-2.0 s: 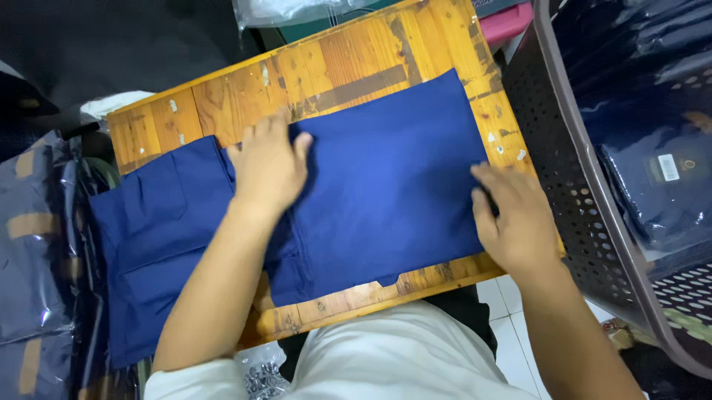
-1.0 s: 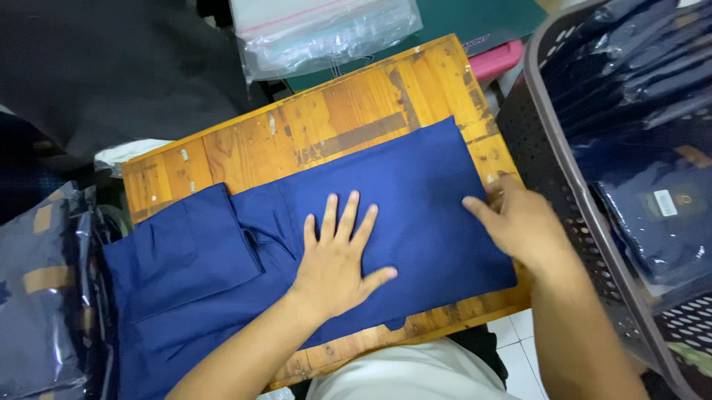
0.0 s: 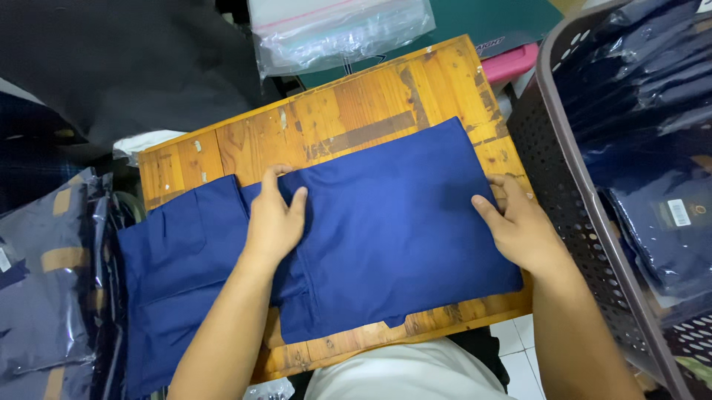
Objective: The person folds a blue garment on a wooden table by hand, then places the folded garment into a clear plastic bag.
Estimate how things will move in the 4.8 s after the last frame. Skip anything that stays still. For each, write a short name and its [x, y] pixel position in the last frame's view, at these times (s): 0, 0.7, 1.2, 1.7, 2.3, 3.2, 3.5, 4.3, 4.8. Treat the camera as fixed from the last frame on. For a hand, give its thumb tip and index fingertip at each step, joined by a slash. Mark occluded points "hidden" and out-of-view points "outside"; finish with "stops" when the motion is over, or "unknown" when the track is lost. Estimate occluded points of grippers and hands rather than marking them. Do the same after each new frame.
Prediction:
blue garment with tan trim: [328, 247] [328, 245] [329, 246] [318, 246] [312, 245] [317, 246] [314, 242] [318, 245] [330, 243]
left hand: [302, 194]/[291, 171] [327, 244]/[318, 195] [309, 260]/[298, 203] [293, 268]/[272, 215] [370, 319]/[377, 298] [367, 332]/[374, 324] [385, 313]/[381, 261] [357, 270]/[329, 224] [376, 265]/[344, 212]
right hand: [479, 198]/[488, 180] [469, 207]/[461, 191] [466, 207]/[463, 178] [452, 215]/[454, 189] [445, 211]/[466, 179] [447, 213]/[477, 183] [447, 218]/[480, 183] [446, 214]/[460, 190] [480, 201]/[495, 186]

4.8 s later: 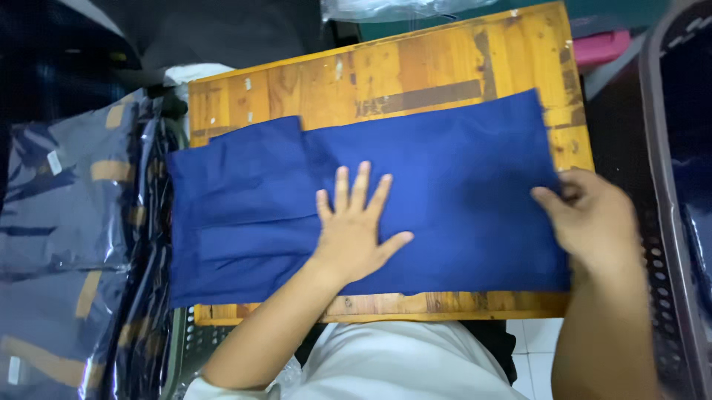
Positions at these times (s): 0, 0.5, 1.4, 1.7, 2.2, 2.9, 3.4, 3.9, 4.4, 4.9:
blue garment with tan trim: [367, 206] [395, 195] [381, 197] [381, 197] [378, 195] [377, 198] [378, 196] [388, 196] [393, 199] [398, 197]
left hand: [412, 236]/[388, 176] [424, 229]/[406, 171] [391, 218]/[372, 187] [396, 219]/[389, 188] [383, 224]/[385, 193] [385, 200]/[381, 160] [389, 201]/[362, 150] [438, 218]/[425, 157] [369, 126]/[366, 121] [406, 171]/[392, 110]
right hand: [535, 191]/[556, 178] [607, 172]/[631, 162] [524, 198]/[553, 159] [513, 197]/[546, 162] [536, 197]/[568, 160] [507, 125]/[526, 87] [504, 133]/[530, 89] [588, 180]/[612, 170] [586, 174]/[614, 168] [584, 177]/[597, 182]

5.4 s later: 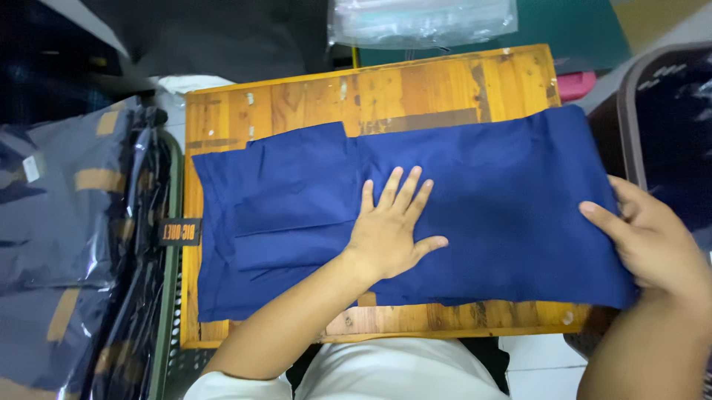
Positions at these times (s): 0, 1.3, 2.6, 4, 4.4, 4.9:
blue garment with tan trim: [406, 217] [259, 241] [295, 222] stops
left hand: [446, 239]/[430, 182] [157, 216]/[232, 187] [237, 269]/[190, 219] [254, 191]/[206, 168] [241, 195]/[190, 168] [290, 267]/[253, 211]
right hand: [585, 204]/[577, 181] [191, 239]/[196, 191] [353, 125]/[364, 123] [280, 231]/[293, 168] [285, 230]/[297, 167] [327, 300]/[316, 221]

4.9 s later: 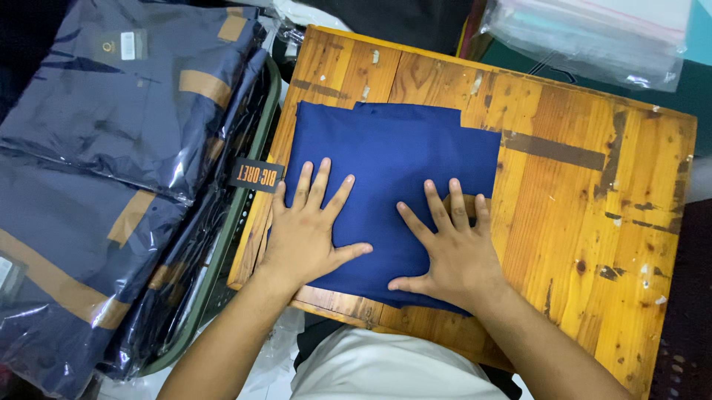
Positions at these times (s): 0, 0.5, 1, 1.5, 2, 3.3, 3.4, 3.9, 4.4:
blue garment with tan trim: [389, 206] [389, 204] [386, 208] [389, 210] [401, 207] [353, 207] [358, 209] [428, 208] [471, 211]
left hand: [373, 249]/[352, 178] [331, 221]/[309, 177] [356, 230]/[348, 195] [395, 234]/[383, 199] [414, 200]/[389, 168] [349, 209]/[371, 202] [362, 198]/[388, 191] [352, 214]/[377, 206] [374, 273]/[350, 191]
right hand: [388, 291]/[401, 208] [409, 271]/[425, 208] [477, 203]/[483, 197] [458, 196]/[467, 187] [452, 183]/[465, 154] [470, 238]/[469, 229] [467, 237]/[467, 229] [518, 217]/[519, 215] [564, 238]/[577, 223]

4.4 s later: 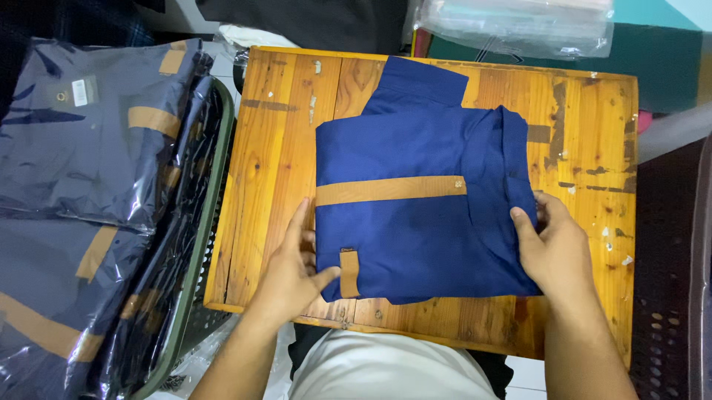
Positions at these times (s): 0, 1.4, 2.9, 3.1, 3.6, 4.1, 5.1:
blue garment with tan trim: [423, 200] [426, 196] [424, 201] [420, 204] [420, 204] [427, 205] [411, 209]
left hand: [337, 273]/[304, 197] [406, 263]/[397, 207] [385, 128]/[407, 114] [367, 190]/[390, 151] [396, 185]/[399, 136] [420, 200]/[431, 169] [410, 187]/[418, 172]
right hand: [517, 213]/[530, 196] [440, 260]/[444, 209] [466, 131]/[460, 111] [442, 214]/[441, 179] [433, 204]/[430, 171] [536, 225]/[560, 192] [559, 215]/[563, 212]

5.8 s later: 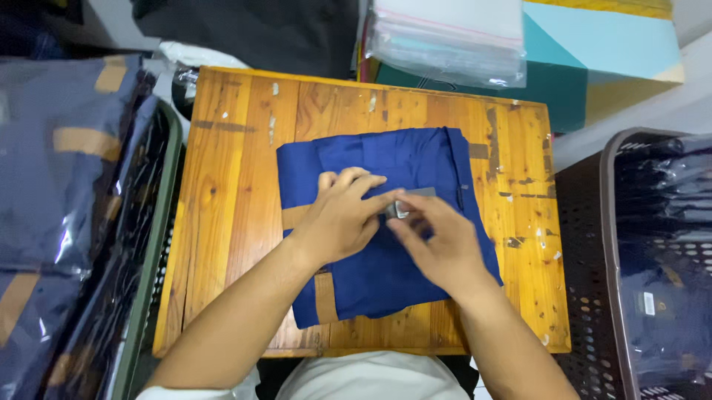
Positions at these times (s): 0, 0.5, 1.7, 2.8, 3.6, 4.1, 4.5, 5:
blue garment with tan trim: [384, 226] [400, 229] [404, 213] [407, 207] [403, 211] stops
left hand: [376, 216]/[396, 194] [399, 229]/[410, 208] [395, 226]/[401, 183] [397, 222]/[403, 183] [393, 224]/[402, 182] [392, 222]/[399, 184] stops
right hand: [393, 223]/[397, 199] [444, 227]/[457, 178] [461, 62]/[470, 57] [475, 34]/[480, 25] [463, 50]/[463, 12] [458, 47]/[452, 14] [459, 49]/[453, 48] [457, 48]/[455, 43]

